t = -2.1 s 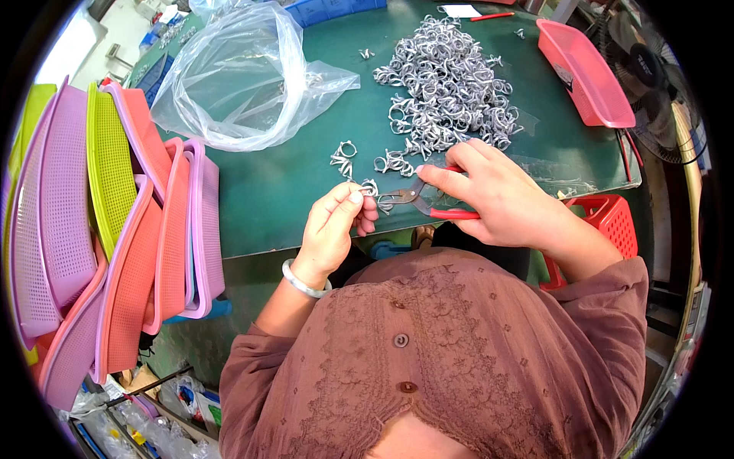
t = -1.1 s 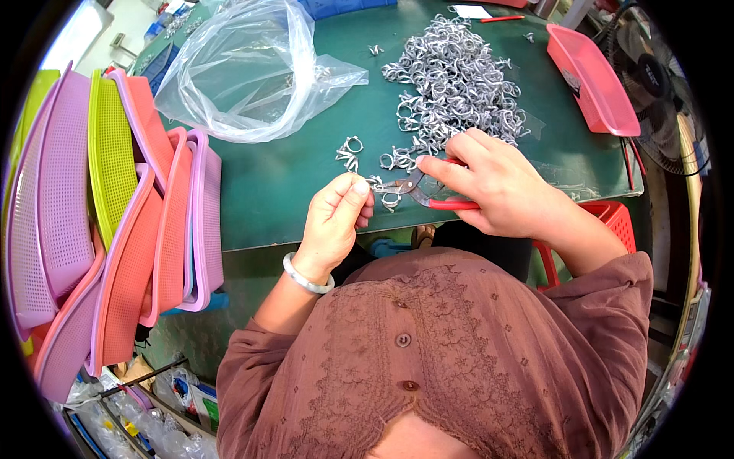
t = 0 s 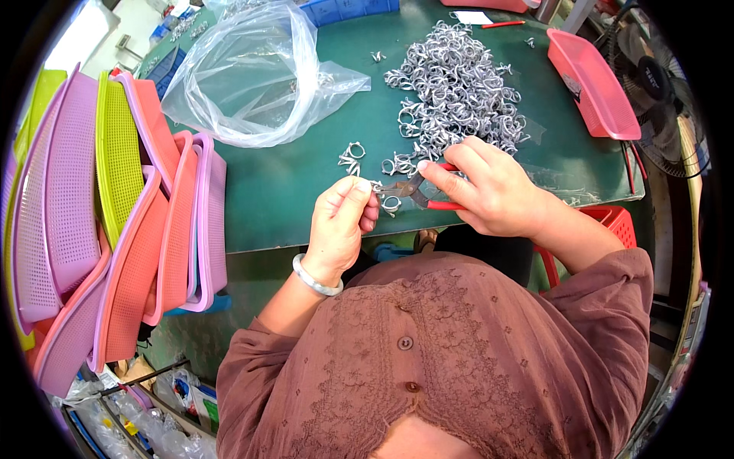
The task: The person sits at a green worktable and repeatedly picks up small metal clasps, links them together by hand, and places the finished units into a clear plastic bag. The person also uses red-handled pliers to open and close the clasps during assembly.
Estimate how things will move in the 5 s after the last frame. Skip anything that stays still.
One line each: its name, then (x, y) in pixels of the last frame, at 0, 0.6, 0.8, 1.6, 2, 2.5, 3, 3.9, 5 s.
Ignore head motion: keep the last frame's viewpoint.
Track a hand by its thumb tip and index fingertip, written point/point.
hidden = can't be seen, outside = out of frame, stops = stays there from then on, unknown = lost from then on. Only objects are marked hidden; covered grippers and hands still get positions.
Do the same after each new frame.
red-handled pliers: (421, 187) (420, 184) (420, 184) (426, 182) (557, 160) (588, 165) (587, 161) (584, 161) (592, 164)
silver metal clasp: (375, 186) (359, 167) (359, 168) (355, 171) (352, 171) (374, 178) (376, 173) (355, 177) (361, 205)
left hand: (363, 182)/(372, 200) (356, 181)/(360, 168) (358, 182)/(364, 167) (356, 182)/(363, 170) (358, 185)/(360, 171) (372, 188)/(372, 179) (375, 187)/(374, 179) (357, 190)/(353, 183) (362, 218)/(361, 210)
right hand: (445, 202)/(431, 168) (442, 212)/(420, 163) (436, 216)/(415, 167) (442, 216)/(425, 167) (551, 179)/(560, 142) (581, 169)/(598, 157) (578, 162)/(593, 145) (586, 177)/(594, 157) (404, 212)/(401, 206)

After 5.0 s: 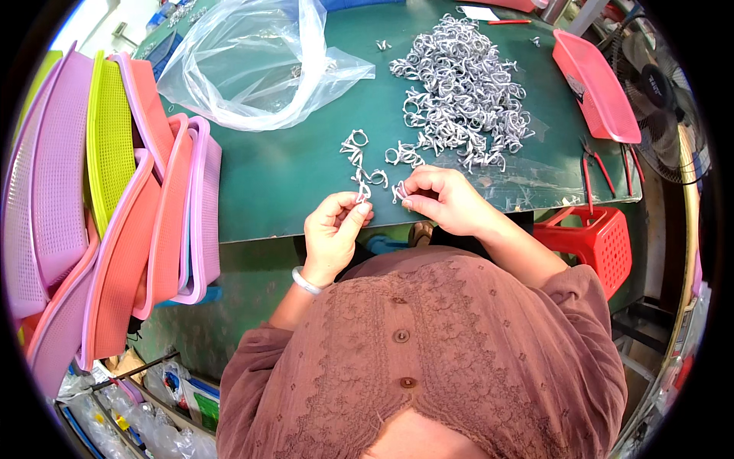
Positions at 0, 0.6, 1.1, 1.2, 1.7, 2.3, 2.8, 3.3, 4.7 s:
clear plastic bag: (252, 61) (252, 61) (252, 61) (252, 61) (252, 61) (252, 61) (252, 61) (252, 61) (272, 55)
silver metal clasp: (364, 194) (373, 190) (374, 186) (372, 184) (410, 187) hidden hidden hidden hidden
silver metal clasp: (400, 192) (403, 186) (402, 186) (401, 187) (401, 188) (402, 189) (398, 198) (322, 190) (308, 146)
left hand: (364, 207)/(363, 199) (373, 203)/(375, 194) (377, 199)/(377, 188) (376, 198)/(376, 188) (398, 202)/(401, 189) (378, 210)/(384, 186) (393, 209)/(393, 205) (325, 196)/(323, 196) (308, 152)/(291, 108)
right hand: (407, 203)/(404, 197) (407, 199)/(402, 193) (409, 200)/(403, 192) (410, 201)/(406, 193) (413, 199)/(406, 172) (613, 99)/(622, 92) (505, 148)/(505, 129) (441, 119)/(425, 103) (308, 64)/(293, 69)

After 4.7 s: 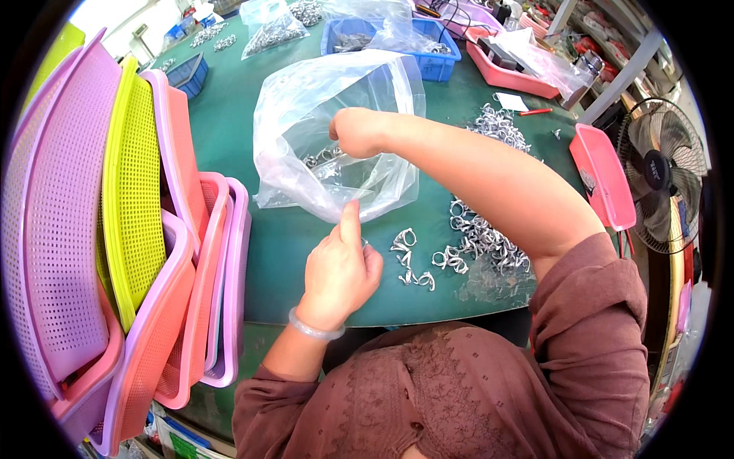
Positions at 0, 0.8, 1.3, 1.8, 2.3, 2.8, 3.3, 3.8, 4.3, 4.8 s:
silver metal clasp: (365, 243) (349, 258) (379, 287) (393, 297) (406, 307) (404, 302) hidden hidden hidden hidden
silver metal clasp: (425, 280) (425, 280) (425, 280) (424, 282) (427, 292) (413, 296) (409, 293) (415, 296) (414, 313) (422, 311)
silver metal clasp: hidden hidden hidden hidden (460, 265) (460, 265) (460, 265) (458, 269) (470, 272) (453, 289)
left hand: (362, 248)/(352, 199) (351, 258)/(343, 222) (384, 289)/(384, 267) (396, 303)/(399, 292) (426, 306)/(428, 281) (416, 304)/(417, 278) (422, 298)/(419, 278) (424, 300)/(423, 298) (423, 289)/(428, 288) (434, 279)/(438, 287)
right hand: (359, 142)/(337, 141) (346, 145)/(340, 144) (445, 285)/(441, 267) (431, 286)/(433, 279) (444, 295)/(445, 287) (450, 288)/(452, 271) (457, 273)/(460, 254) (459, 275)/(461, 265) (466, 275)/(468, 252) (454, 295)/(449, 278)

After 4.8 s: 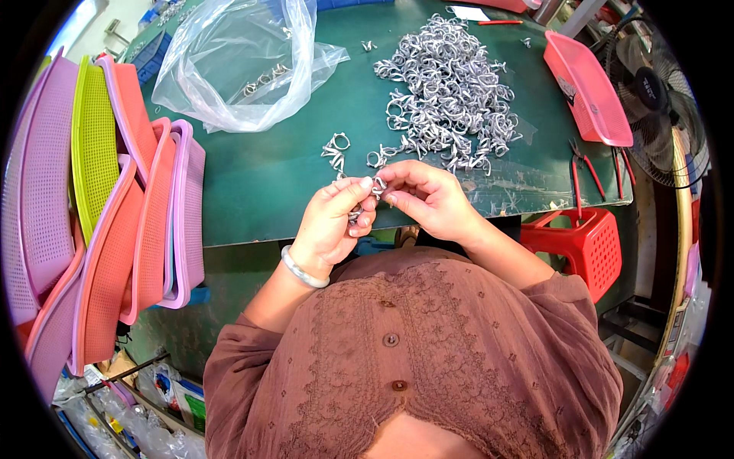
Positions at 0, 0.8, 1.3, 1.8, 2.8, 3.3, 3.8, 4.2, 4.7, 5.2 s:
silver metal clasp: (354, 216) (353, 220) (344, 214) (347, 222) (366, 231) (359, 232) (341, 223) (346, 218) (348, 206) (352, 208)
silver metal clasp: (378, 186) (375, 188) (345, 202) hidden hidden hidden hidden hidden hidden hidden
silver metal clasp: hidden hidden (382, 176) (382, 176) (381, 197) (380, 202) (346, 213) hidden hidden hidden
silver metal clasp: (375, 160) (375, 160) (375, 160) (375, 160) (375, 160) (375, 160) (372, 155) (375, 155) (365, 168) (368, 174)
left hand: (365, 180)/(371, 190) (363, 193)/(367, 192) (332, 198)/(340, 190) (348, 195)/(359, 196) (368, 198)/(385, 204) (362, 202)/(372, 206) (337, 201)/(345, 202) (346, 189)/(356, 189) (348, 172)/(361, 180) (349, 174)/(363, 182)
right hand: (391, 198)/(381, 178) (389, 194)/(379, 186) (398, 188)/(393, 169) (384, 185)/(390, 174) (388, 193)/(383, 167) (390, 194)/(382, 167) (387, 168)/(379, 160) (385, 165)/(378, 151) (381, 181)/(371, 146) (382, 183)/(371, 158)

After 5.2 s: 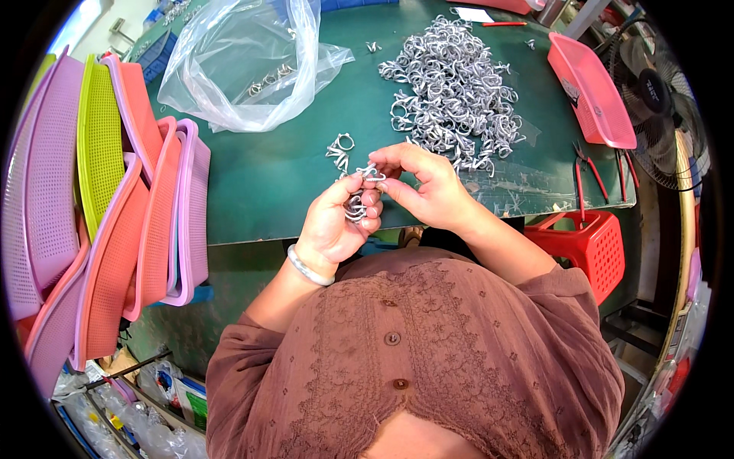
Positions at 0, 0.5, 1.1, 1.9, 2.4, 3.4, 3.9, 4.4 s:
silver metal clasp: (356, 208) (360, 199) (379, 195) (321, 138) (293, 65) hidden hidden hidden
silver metal clasp: hidden (404, 193) (404, 193) (404, 193) (405, 191) (385, 192) (376, 198) (322, 223)
left hand: (353, 174)/(367, 183) (342, 161)/(370, 168) (362, 174)/(387, 154) (310, 123)/(322, 102) (299, 76)/(295, 58) (379, 198)/(386, 184) (368, 207)/(374, 188) (322, 203)/(331, 198)
right hand: (386, 183)/(375, 158) (401, 176)/(390, 159) (397, 192)/(386, 169) (425, 173)/(414, 157) (411, 203)/(413, 187) (397, 201)/(395, 171) (393, 199)/(390, 165) (359, 185)/(349, 172)

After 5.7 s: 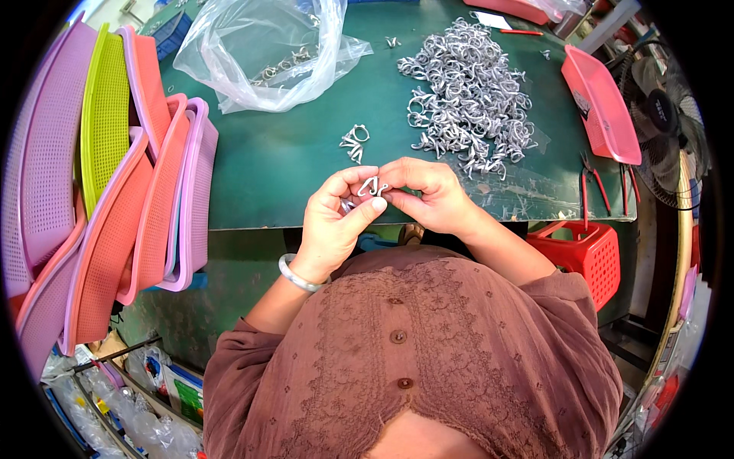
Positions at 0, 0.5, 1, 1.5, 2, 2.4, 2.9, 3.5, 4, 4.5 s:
silver metal clasp: (370, 187) (340, 201) hidden hidden hidden hidden hidden hidden hidden hidden
silver metal clasp: (359, 133) (360, 133) (364, 143) (368, 175) (389, 181) (359, 204) hidden hidden hidden hidden
silver metal clasp: (356, 153) (356, 153) (356, 153) (356, 153) (356, 153) (356, 153) (361, 154) (374, 167) (356, 182) (327, 205)
left hand: (382, 201)/(375, 170) (333, 190)/(344, 176) (352, 174)/(363, 172) (380, 188)/(377, 167) (389, 202)/(378, 160) (347, 192)/(364, 188) (330, 199)/(337, 190) (359, 184)/(370, 184) (350, 188)/(356, 187) (315, 179)/(329, 175)
right hand: (387, 196)/(380, 188) (371, 133)/(357, 119) (374, 140)/(365, 132) (385, 169)/(378, 142) (391, 173)/(385, 144) (382, 162)/(369, 142) (371, 150)/(365, 148) (388, 173)/(382, 168) (382, 163)/(371, 155) (346, 155)/(340, 134)

